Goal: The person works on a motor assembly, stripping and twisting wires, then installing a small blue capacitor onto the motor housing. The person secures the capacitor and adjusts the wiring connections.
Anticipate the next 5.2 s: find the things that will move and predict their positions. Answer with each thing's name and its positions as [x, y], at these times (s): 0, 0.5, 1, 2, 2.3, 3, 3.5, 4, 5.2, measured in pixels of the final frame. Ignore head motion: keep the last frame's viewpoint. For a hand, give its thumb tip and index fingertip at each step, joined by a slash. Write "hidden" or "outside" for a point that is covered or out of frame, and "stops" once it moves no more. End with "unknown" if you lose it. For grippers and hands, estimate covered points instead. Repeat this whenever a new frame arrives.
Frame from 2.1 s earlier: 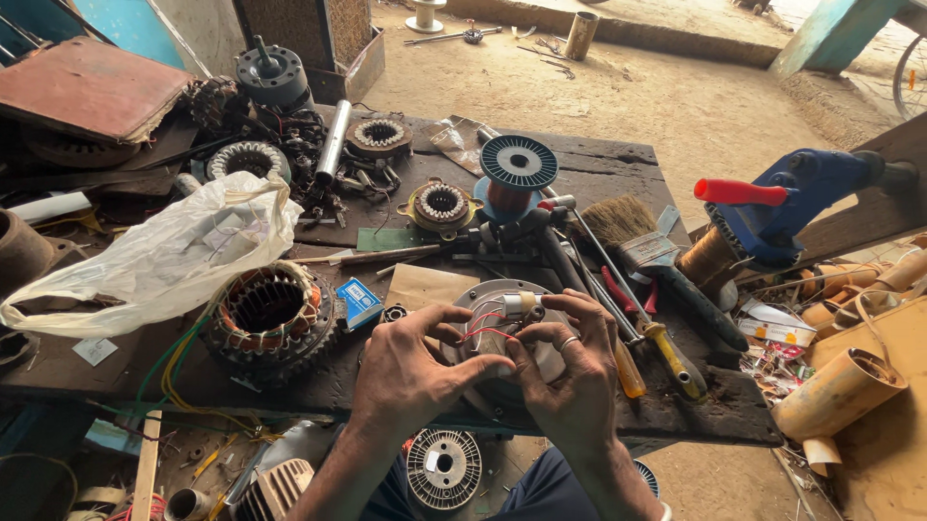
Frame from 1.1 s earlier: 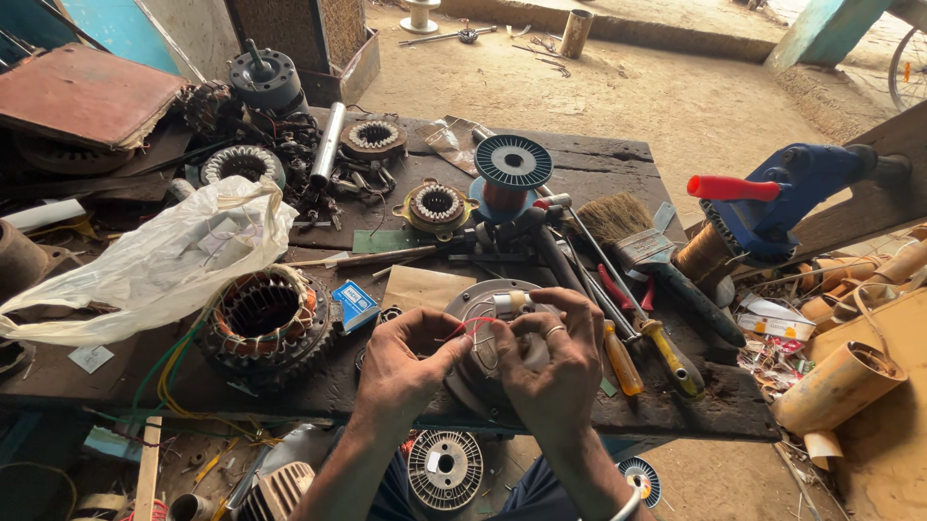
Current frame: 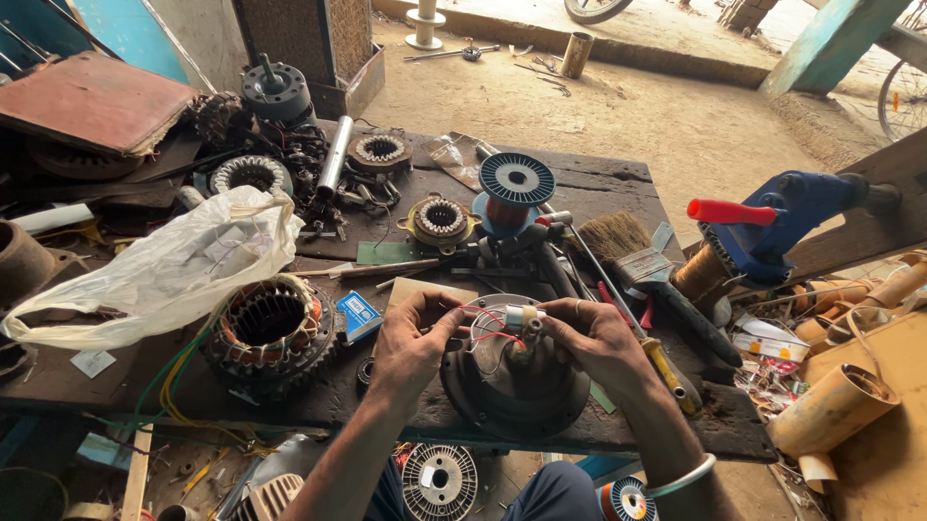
thin red and white wires: [485, 327] [487, 331] [485, 334] [485, 337] [487, 339] [504, 357] [506, 370] [496, 382] [504, 382]
left hand: [462, 310]/[465, 306] [468, 309]/[470, 306] [463, 311]/[469, 304] [456, 308]/[453, 303] [459, 315]/[459, 308] [485, 368]/[485, 356] [497, 397]/[493, 382] [473, 414]/[478, 412] [486, 409]/[475, 404]
right hand: [541, 323]/[530, 311] [546, 333]/[537, 307] [533, 341]/[541, 316] [535, 369]/[540, 361] [537, 378]/[540, 370] [536, 380]/[542, 367] [531, 388]/[551, 372] [499, 403]/[482, 410] [506, 407]/[496, 412]

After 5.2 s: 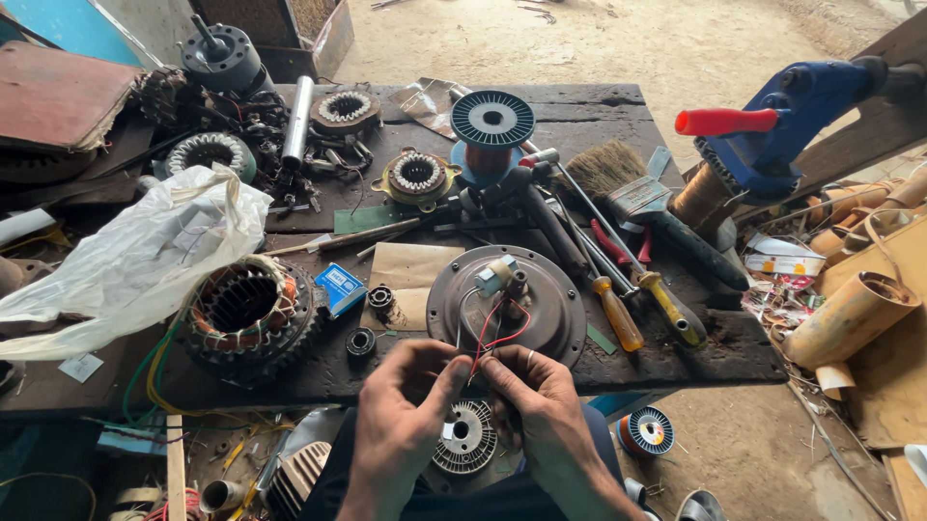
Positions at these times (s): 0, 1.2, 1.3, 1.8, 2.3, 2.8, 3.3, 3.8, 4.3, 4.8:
thin red and white wires: [485, 339] [490, 336] [485, 326] [503, 329] [509, 328] [507, 328] [507, 338] [513, 332] [522, 310] [501, 329]
left hand: [466, 369]/[456, 365] [459, 327]/[462, 339] [457, 318]/[452, 325] [480, 342]/[483, 325] [506, 363]/[491, 356] [490, 319]/[476, 315] [493, 326]/[495, 326] [505, 299]/[492, 299] [552, 356]/[539, 342] [496, 316]/[491, 301]
right hand: [490, 364]/[480, 370] [540, 349]/[521, 359] [538, 344]/[521, 355] [527, 350]/[522, 330] [511, 335]/[506, 333] [524, 348]/[529, 355] [521, 346]/[518, 340] [526, 347]/[519, 338] [539, 313]/[529, 321] [505, 366]/[497, 356]

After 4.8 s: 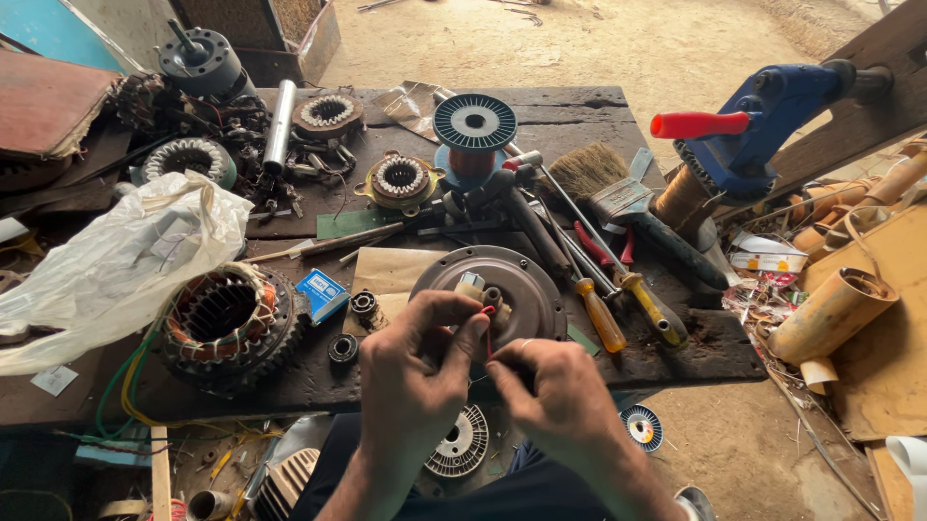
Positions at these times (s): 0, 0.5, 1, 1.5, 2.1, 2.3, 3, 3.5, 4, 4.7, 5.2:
thin red and white wires: [488, 336] [473, 354] [476, 352] [478, 351] [474, 350] [479, 344] [483, 324] [473, 324] [461, 332] [475, 326] [469, 326]
left hand: [481, 323]/[477, 309] [467, 399]/[459, 381] [485, 373]/[497, 380] [489, 382]/[492, 381] [486, 388]/[483, 378] [454, 358]/[442, 355] [464, 300]/[459, 309] [459, 304]/[457, 307] [455, 243]/[446, 241] [478, 270]/[466, 282] [470, 262]/[460, 281]
right hand: [494, 373]/[486, 363] [507, 380]/[490, 396] [510, 384]/[497, 405] [511, 398]/[500, 419] [490, 355]/[485, 352] [485, 352]/[477, 353] [488, 338]/[491, 303] [505, 329]/[506, 316] [482, 348]/[483, 341] [483, 347]/[483, 340] [486, 357]/[488, 345]

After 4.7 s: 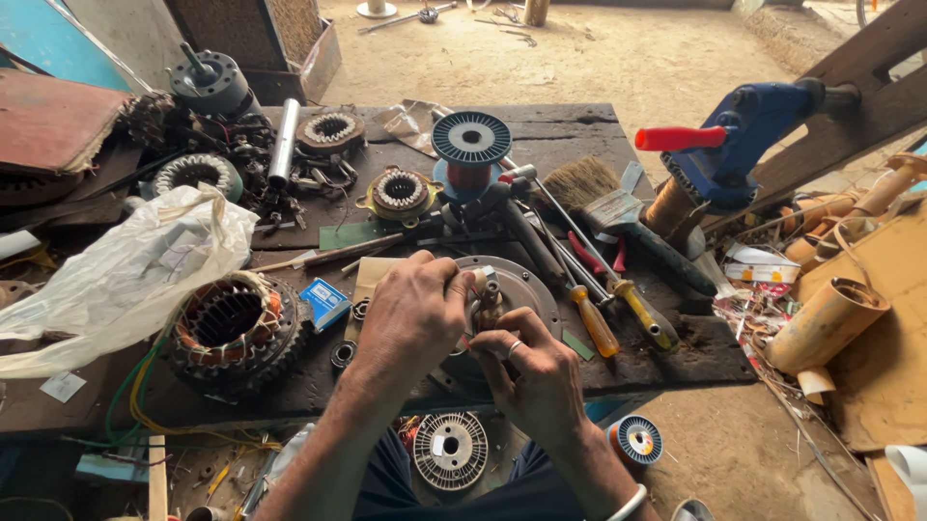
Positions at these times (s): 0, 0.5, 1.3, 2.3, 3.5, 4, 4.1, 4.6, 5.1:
thin red and white wires: [468, 330] [462, 329] [458, 322] [456, 344] stops
left hand: [470, 275]/[459, 288] [462, 268]/[453, 287] [469, 301]/[471, 293] [427, 337]/[432, 318] [435, 315]/[429, 303] [428, 328]/[442, 337] [433, 345]/[427, 329] [436, 322]/[445, 325] [445, 343]/[436, 329]
right hand: [476, 350]/[476, 343] [479, 359]/[481, 347] [471, 358]/[470, 347] [459, 307]/[461, 288] [457, 317]/[450, 302] [454, 323]/[453, 312] [454, 330]/[454, 312] [454, 323]/[455, 312] [457, 333]/[457, 326]

